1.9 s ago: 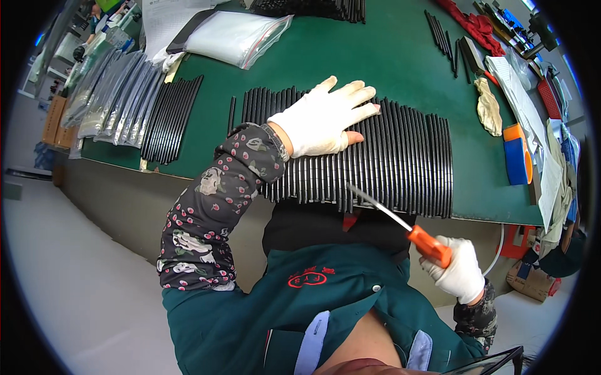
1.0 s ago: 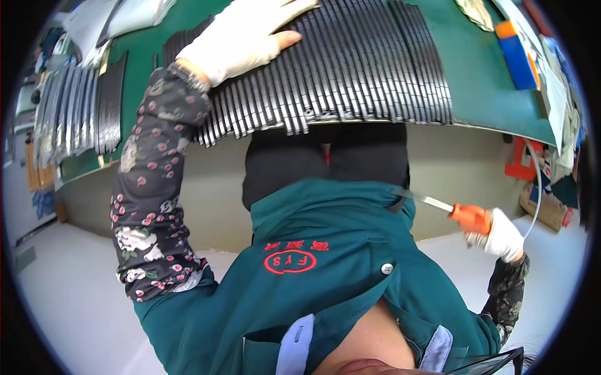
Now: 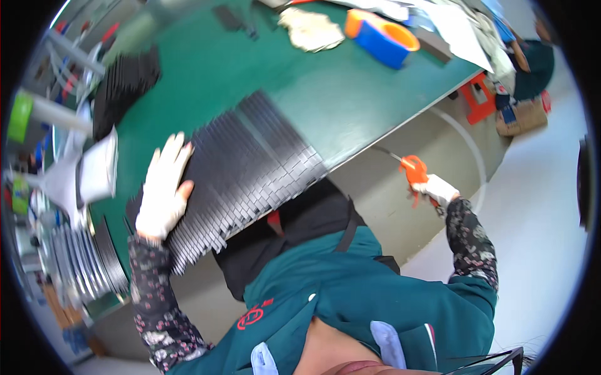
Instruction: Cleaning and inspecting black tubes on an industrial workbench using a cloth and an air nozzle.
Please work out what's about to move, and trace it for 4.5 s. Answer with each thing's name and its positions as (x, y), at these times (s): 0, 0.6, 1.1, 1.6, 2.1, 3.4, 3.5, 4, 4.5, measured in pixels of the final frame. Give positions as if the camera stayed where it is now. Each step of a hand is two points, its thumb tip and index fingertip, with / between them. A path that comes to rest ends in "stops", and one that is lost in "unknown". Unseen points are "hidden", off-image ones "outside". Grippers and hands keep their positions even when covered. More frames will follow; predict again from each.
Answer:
orange air nozzle gun: (414, 171) (400, 114) (378, 99) (377, 99) (371, 99) hidden hidden hidden hidden
left hand: (185, 184)/(189, 146) (178, 186)/(166, 149) unknown
right hand: (413, 186)/(412, 190) (390, 111)/(386, 111) (366, 93)/(364, 90) (366, 98)/(363, 97) (362, 101)/(361, 101) (351, 98)/(352, 99) (352, 102)/(352, 102) (411, 122)/(415, 117) (315, 134)/(305, 130)

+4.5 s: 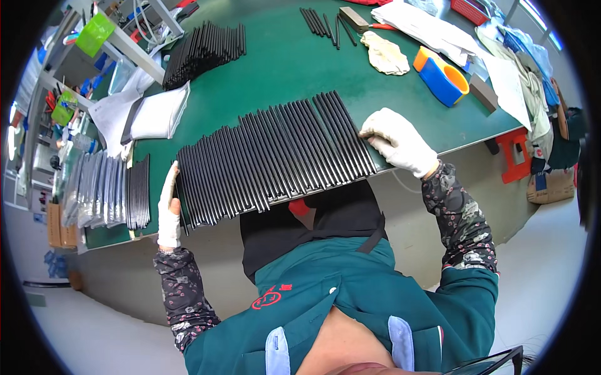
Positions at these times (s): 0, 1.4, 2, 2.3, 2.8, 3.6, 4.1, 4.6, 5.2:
row of black tubes: (272, 157) (271, 162) (264, 165) (261, 164) (259, 164) (261, 164) (261, 163) (258, 165) (255, 164)
right hand: (372, 142)/(364, 135) (359, 164)/(354, 152) (347, 169)/(343, 156) (343, 173)/(335, 158) (331, 174)/(321, 159) (316, 183)/(306, 162) (307, 189)/(298, 166) (296, 193)/(283, 167) (289, 197)/(274, 170)

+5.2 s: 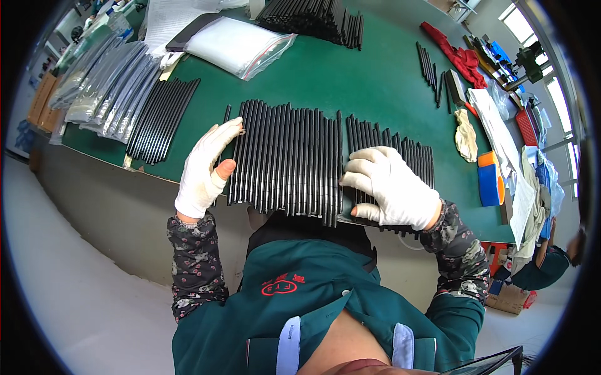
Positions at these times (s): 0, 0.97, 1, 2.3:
row of black tubes: (331, 167) (324, 167) (325, 166) (319, 162)
right hand: (351, 218)/(348, 185) (337, 212)/(327, 183) (337, 212)/(326, 182) (309, 209)/(296, 173)

